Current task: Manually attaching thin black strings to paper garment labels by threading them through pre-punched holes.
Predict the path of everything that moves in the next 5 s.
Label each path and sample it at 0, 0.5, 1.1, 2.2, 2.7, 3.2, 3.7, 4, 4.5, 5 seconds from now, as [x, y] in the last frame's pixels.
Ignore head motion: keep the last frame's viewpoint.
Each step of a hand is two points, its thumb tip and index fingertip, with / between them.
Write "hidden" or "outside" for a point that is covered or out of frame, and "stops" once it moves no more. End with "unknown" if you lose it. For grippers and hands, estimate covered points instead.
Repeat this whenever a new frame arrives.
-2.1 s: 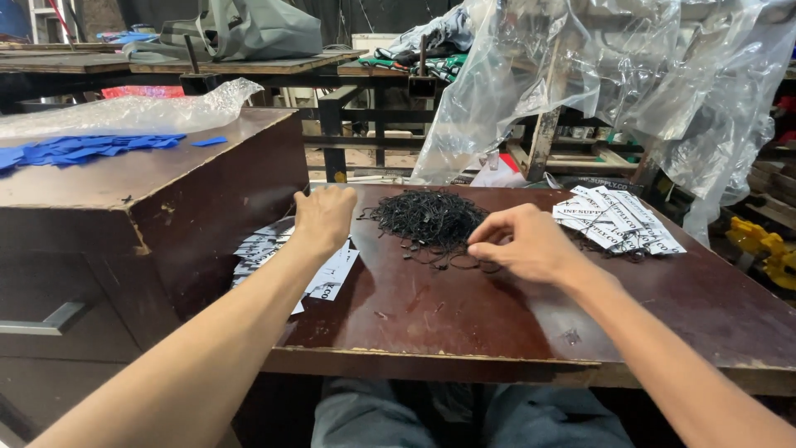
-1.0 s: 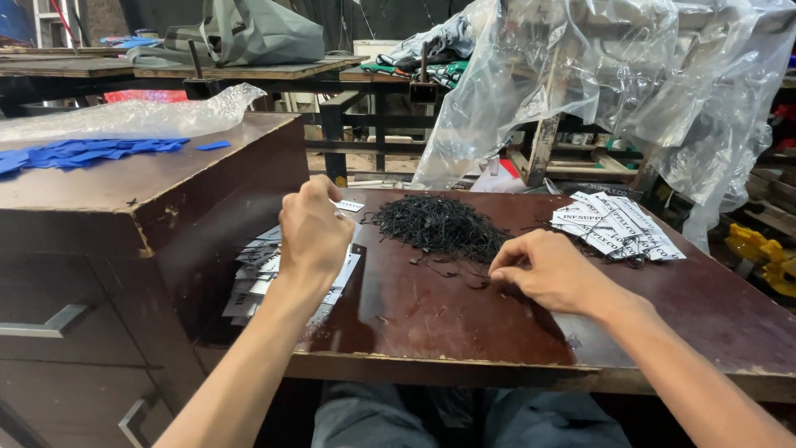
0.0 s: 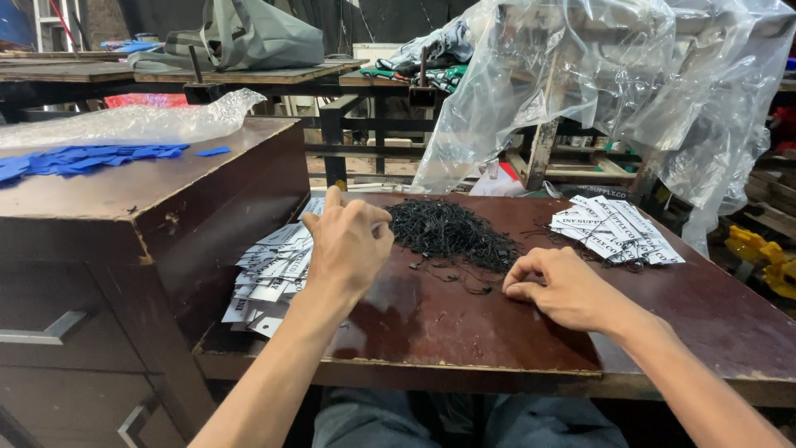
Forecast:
white printed paper label: hidden hidden [390, 252] [396, 267] [393, 270] [399, 272] [451, 289] [441, 286] [437, 277] [432, 272]
left hand: [380, 234]/[392, 222] [385, 238]/[385, 239] [394, 260]/[369, 213] [414, 271]/[397, 254] [408, 273]/[394, 257] [428, 275]/[408, 254] [485, 294]/[463, 275] [482, 282]/[443, 251] [422, 247]/[419, 259] [459, 280]/[443, 273]
right hand: [508, 289]/[507, 297] [487, 290]/[490, 295] [514, 285]/[509, 289] [523, 275]/[517, 271] [530, 287]/[523, 287] [527, 284]/[533, 292] [484, 273]/[465, 269] [471, 281]/[468, 274] [473, 285]/[463, 278] [481, 278]/[467, 275]

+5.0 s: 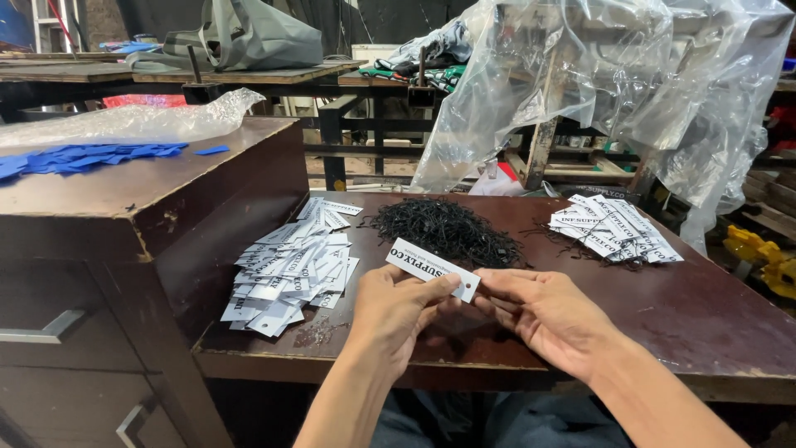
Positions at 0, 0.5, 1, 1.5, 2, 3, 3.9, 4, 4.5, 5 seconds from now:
white printed paper label: [433, 270] [437, 270] [431, 269] [441, 280] [461, 320] [452, 322] [420, 314] [422, 324] [432, 350] [415, 328]
thin black string: hidden hidden [471, 289] [472, 290] [479, 289] [493, 287] [483, 282] [482, 290] [493, 311] [467, 295]
left hand: [460, 278]/[443, 271] [468, 278]/[448, 272] [466, 276]/[439, 280] [470, 282]/[460, 284] [487, 316]/[485, 289] [477, 302]/[493, 288] [432, 301]/[448, 281] [447, 311]/[459, 290] [466, 347]/[480, 320] [440, 319]/[461, 292]
right hand: [482, 275]/[468, 273] [485, 280]/[475, 271] [481, 284]/[457, 279] [477, 295]/[471, 286] [484, 313]/[474, 307] [509, 296]/[509, 283] [529, 294]/[526, 276] [519, 304]/[515, 288] [505, 317]/[502, 310] [491, 281]/[475, 233]

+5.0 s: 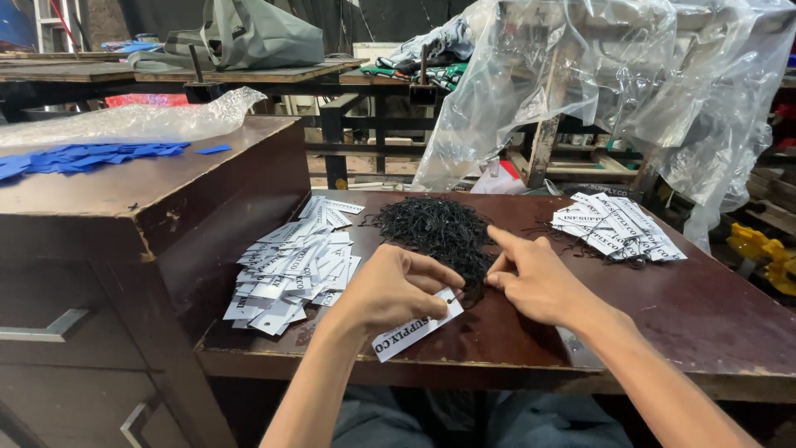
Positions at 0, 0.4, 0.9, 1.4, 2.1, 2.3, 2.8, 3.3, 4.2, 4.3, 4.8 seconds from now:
white printed paper label: [417, 326] [409, 349] [385, 303] [368, 311] [368, 288] [373, 279] [399, 262] [454, 259] [606, 207] [618, 201] [612, 209]
thin black string: [469, 292] [452, 314] [411, 266] [392, 275] [376, 248] hidden hidden hidden hidden hidden hidden
left hand: [441, 317]/[463, 290] [441, 340]/[456, 310] [405, 286]/[414, 264] [389, 292]/[394, 272] [369, 265]/[370, 237] [378, 251]/[376, 234] [394, 232]/[381, 227] [451, 228]/[435, 219] [424, 263]/[426, 267] [423, 263]/[424, 269] [392, 255]/[399, 253]
right hand: [493, 279]/[477, 230] [508, 274]/[495, 258] [511, 280]/[492, 273] [482, 284]/[455, 270] [514, 274]/[496, 267] [508, 288]/[496, 290] [502, 313]/[492, 318] [470, 269]/[460, 266] [626, 218]/[620, 214] [641, 207]/[640, 208] [604, 212]/[605, 210]

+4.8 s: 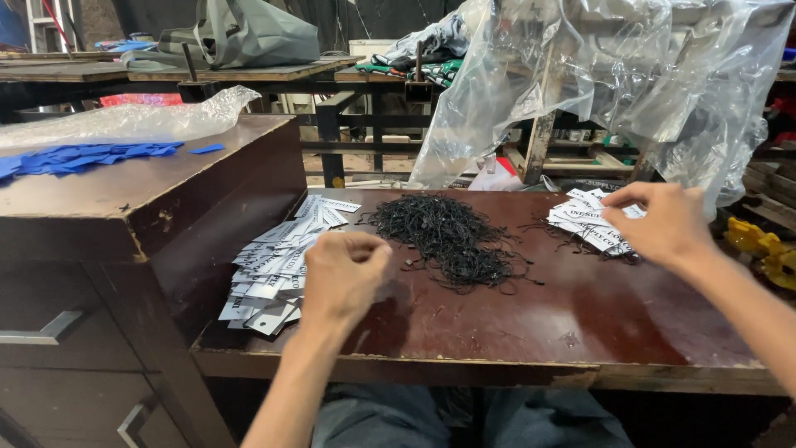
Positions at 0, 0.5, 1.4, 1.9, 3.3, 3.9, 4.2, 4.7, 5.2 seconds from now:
white printed paper label: hidden hidden hidden [322, 208] [429, 267] [437, 276] [439, 278] [436, 292] [457, 301]
thin black string: hidden [411, 262] [410, 263] hidden [452, 254] [449, 253] [447, 253] [445, 252] [439, 260]
left hand: [387, 254]/[395, 252] [277, 225]/[295, 227] [311, 233]/[300, 201] [357, 249]/[332, 223] [426, 248]/[445, 263] [439, 259]/[451, 286] [440, 263]/[455, 287] [442, 269]/[450, 273] [451, 283]/[443, 274]
right hand: [599, 209]/[600, 206] [553, 257]/[549, 259] [421, 267]/[418, 263] [411, 264]/[418, 265] [454, 245]/[443, 254] [455, 244]/[437, 256] [462, 245]/[442, 252] [446, 250]/[445, 258] [447, 256]/[433, 253]

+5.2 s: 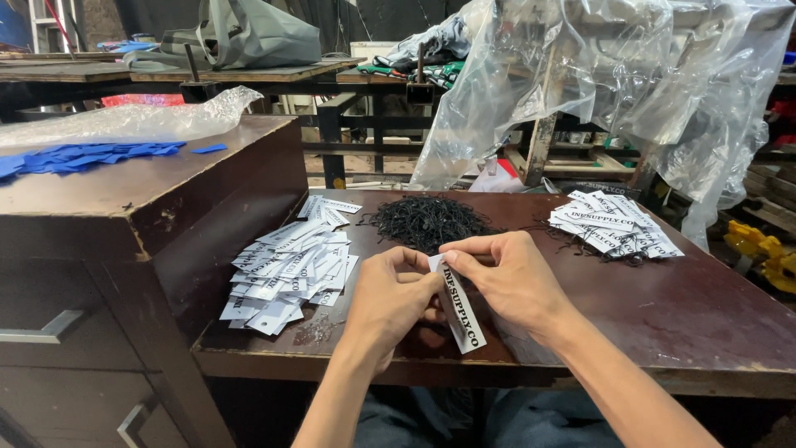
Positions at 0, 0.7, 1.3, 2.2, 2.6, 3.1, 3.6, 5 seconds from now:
white printed paper label: [458, 302] [446, 293] [443, 302] [445, 295] [431, 284] [416, 276] [408, 273] [566, 192]
thin black string: [439, 261] [432, 273] [431, 276] [437, 276] [451, 273] hidden hidden hidden
left hand: [451, 284]/[444, 275] [426, 270]/[431, 257] [412, 270]/[419, 260] [424, 270]/[419, 260] [399, 265]/[392, 252] [384, 256]/[376, 242] [382, 252]/[375, 248] [410, 250]/[408, 247]
right hand: [447, 257]/[433, 254] [445, 276]/[444, 286] [450, 287]/[451, 298] [459, 280]/[466, 296] [483, 283]/[485, 290] [497, 283]/[499, 292] [521, 278]/[520, 288] [594, 207]/[588, 204]

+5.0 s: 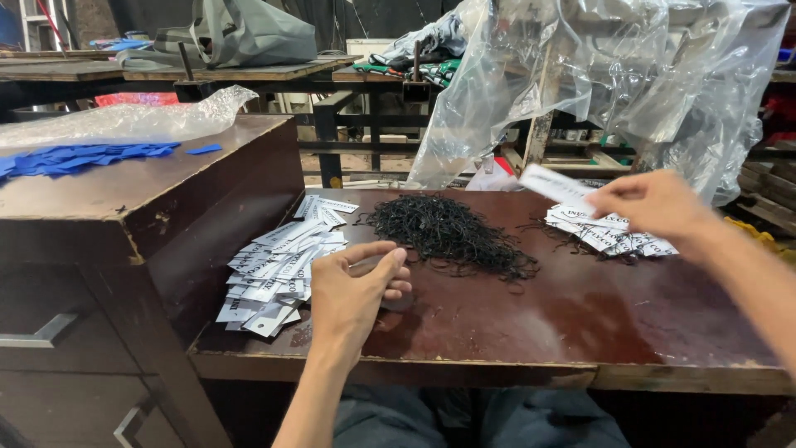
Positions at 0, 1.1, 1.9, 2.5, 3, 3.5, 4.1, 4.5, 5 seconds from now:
white printed paper label: [561, 190] [602, 213] stops
white printed paper label: hidden hidden hidden [412, 236] [410, 240] [375, 231] [347, 235] [344, 230] [368, 239]
left hand: [405, 251]/[403, 247] [306, 233]/[296, 218] [295, 206]/[301, 210] [404, 257]/[403, 250] [398, 259]/[399, 247] [373, 257]/[373, 246] [368, 253]/[356, 237] [354, 252]/[354, 237] [372, 242]/[368, 236]
right hand: [589, 204]/[584, 202] [526, 256]/[518, 248] [537, 269]/[532, 261] [534, 277]/[522, 268] [533, 280]/[516, 267] [495, 265]/[492, 260] [402, 246]/[396, 243] [402, 231]/[410, 236] [490, 217]/[487, 226]

